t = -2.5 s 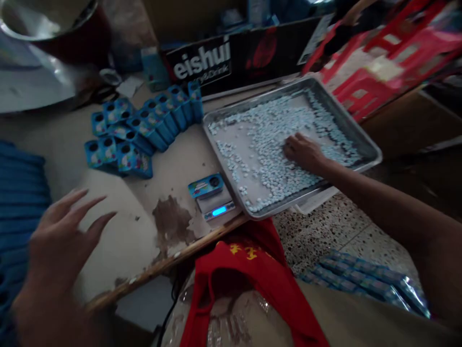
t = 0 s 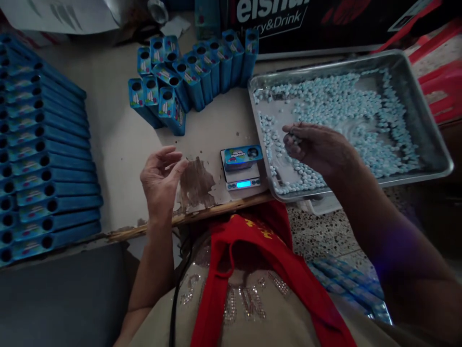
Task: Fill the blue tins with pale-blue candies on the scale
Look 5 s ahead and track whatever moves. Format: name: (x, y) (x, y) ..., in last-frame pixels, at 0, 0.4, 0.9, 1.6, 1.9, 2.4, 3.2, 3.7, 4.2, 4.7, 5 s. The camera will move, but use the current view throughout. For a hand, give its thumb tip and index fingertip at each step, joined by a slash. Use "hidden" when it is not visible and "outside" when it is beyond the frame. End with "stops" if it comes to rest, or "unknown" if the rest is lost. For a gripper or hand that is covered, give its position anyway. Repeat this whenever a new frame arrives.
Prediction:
blue candy tin: (242, 157) (242, 157) (242, 157) (251, 149) (306, 123) (257, 128) (245, 160) (245, 160) (245, 160) (246, 157) (269, 128)
handful of pale-blue candies: (292, 141) (282, 137) hidden hidden hidden (280, 147) hidden hidden hidden hidden hidden
left hand: (188, 160)/(175, 149) (192, 161)/(180, 155) (194, 165)/(185, 158) (241, 160)/(244, 145) (281, 127)/(299, 130) (248, 147)/(230, 128) (197, 167)/(183, 157) (202, 171)/(192, 163) (220, 172)/(207, 159) (244, 166)/(235, 149) (272, 151)/(284, 147)
right hand: (285, 129)/(286, 130) (275, 138)/(271, 136) (264, 137)/(269, 137) (286, 131)/(283, 131) (305, 109)/(286, 128) (282, 130)/(284, 128) (263, 136)/(275, 142) (263, 141)/(269, 142) (266, 135)/(274, 139) (275, 141)/(274, 139) (291, 117)/(277, 134)

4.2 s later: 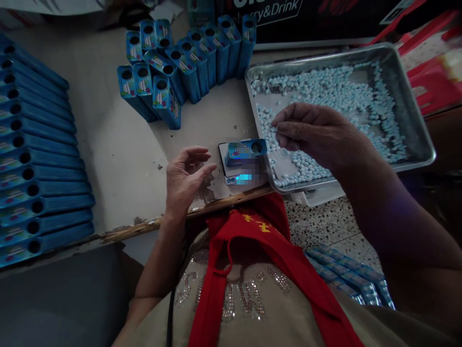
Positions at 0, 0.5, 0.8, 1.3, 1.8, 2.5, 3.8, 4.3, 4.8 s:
blue candy tin: (245, 151) (247, 149) (270, 118) (246, 130) (247, 143) (247, 143) outside outside hidden
blue candy tin: (166, 101) (166, 101) (166, 101) (166, 101) (166, 101) (166, 101) hidden (232, 136) (236, 145)
left hand: (219, 166)/(205, 153) (243, 160)/(234, 142) (272, 143)/(284, 138) (243, 140)/(226, 126) (232, 156)/(213, 136) (207, 153)/(194, 141) outside (48, 45)/(17, 39) (55, 121)/(45, 90)
right hand: (268, 124)/(275, 129) (275, 133)/(273, 131) (290, 108)/(276, 126) (286, 119)/(277, 126) (273, 130)/(282, 139) (277, 132)/(280, 137) unknown

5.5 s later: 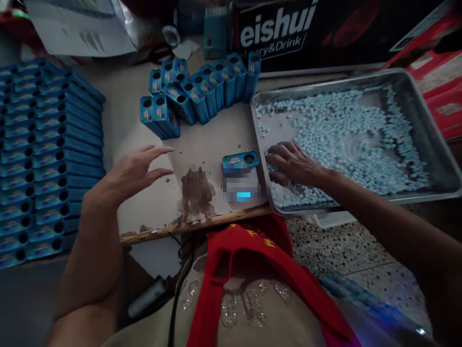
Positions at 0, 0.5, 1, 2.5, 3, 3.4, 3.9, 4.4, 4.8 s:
blue candy tin: (240, 163) (240, 163) (259, 154) (247, 168) (247, 168) (247, 168) (251, 163) (282, 145) (244, 161)
handful of pale-blue candies: hidden (307, 157) hidden (315, 164) (291, 162) (288, 160) (285, 158) (282, 157) (280, 161)
left hand: (178, 178)/(174, 153) (196, 180)/(192, 166) (247, 157)/(262, 146) (182, 179)/(173, 170) (179, 181)/(169, 171) (192, 184)/(186, 172) (246, 172)/(246, 157) (262, 143)/(278, 137) (247, 172)/(231, 157)
right hand: (268, 172)/(262, 162) (293, 148)/(294, 159) (295, 144)/(286, 153) (298, 151)/(305, 155) (275, 151)/(281, 156) (266, 149)/(272, 155) (287, 144)/(284, 146) (291, 132)/(288, 141) (276, 157)/(282, 148)

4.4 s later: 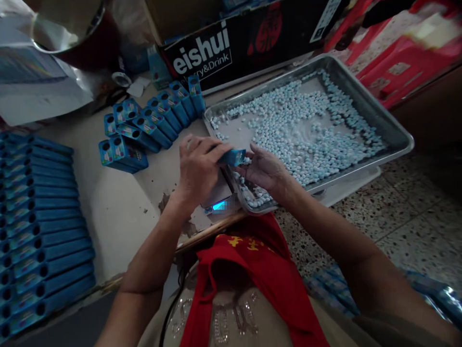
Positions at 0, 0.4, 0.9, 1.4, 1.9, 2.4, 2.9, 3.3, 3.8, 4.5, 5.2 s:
blue candy tin: (231, 156) (204, 179) (206, 183) stops
handful of pale-blue candies: (246, 162) (245, 166) (249, 160) (256, 162) (253, 170) hidden hidden hidden hidden hidden hidden
left hand: (220, 156)/(232, 148) (214, 187)/(199, 175) (165, 202)/(148, 193) (175, 203)/(160, 197) (190, 200)/(179, 190) (189, 203)/(176, 192) (190, 206)/(178, 193) (189, 205)/(180, 193) (186, 201)/(178, 192) (192, 202)/(183, 189) (195, 196)/(186, 185)
right hand: (246, 138)/(246, 147) (240, 164)/(243, 154) (244, 165)/(243, 152) (241, 158)/(253, 158) (249, 169)/(247, 164) (208, 178)/(213, 175) (209, 180)/(212, 177) (212, 183)/(212, 178) (242, 156)/(248, 159) (219, 174)/(215, 172) (217, 158)/(210, 155)

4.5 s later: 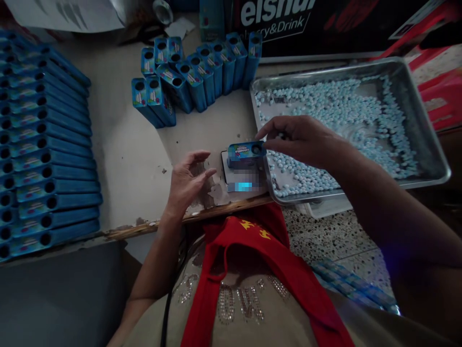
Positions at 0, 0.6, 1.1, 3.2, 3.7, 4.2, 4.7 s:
blue candy tin: (160, 99) (160, 99) (160, 99) (245, 157) (243, 154) stops
handful of pale-blue candies: hidden hidden hidden hidden hidden (328, 141) (312, 146)
left hand: (215, 171)/(209, 156) (223, 165)/(213, 151) (236, 168)/(229, 141) unknown
right hand: (263, 147)/(257, 144) (269, 128)/(260, 123) (282, 133)/(278, 129) (253, 161)/(250, 163) (287, 166)/(282, 150) (315, 130)/(323, 141) (309, 127)/(313, 137)

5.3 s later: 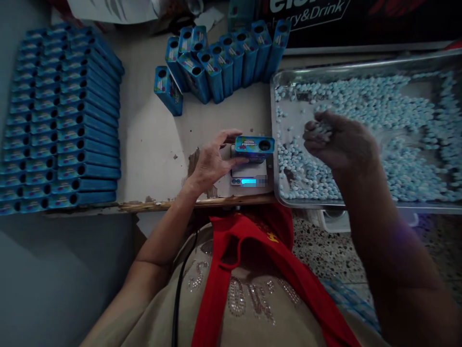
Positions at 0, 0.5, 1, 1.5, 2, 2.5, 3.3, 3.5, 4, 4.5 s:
blue candy tin: (253, 147) (253, 147) (252, 147) (252, 148) (254, 148) (254, 148) (254, 148) (253, 147) (209, 147) (87, 117)
handful of pale-blue candies: (322, 131) (311, 136) (280, 131) (275, 137) (265, 143) (356, 136) hidden hidden hidden hidden
left hand: (246, 161)/(242, 134) (247, 164)/(245, 134) (245, 163)/(243, 136) (242, 164)/(241, 137) (236, 161)/(233, 136) (228, 158)/(221, 140) (241, 161)/(233, 136) (251, 159)/(244, 134) (210, 153)/(208, 139) (89, 122)/(69, 102)
right hand: (313, 120)/(317, 123) (295, 143)/(302, 138) (270, 142)/(265, 145) (268, 152)/(256, 145) (264, 152)/(254, 146) (348, 126)/(361, 120) (251, 132)/(271, 144) (245, 132)/(261, 146) (241, 119)/(237, 118) (167, 87)/(169, 94)

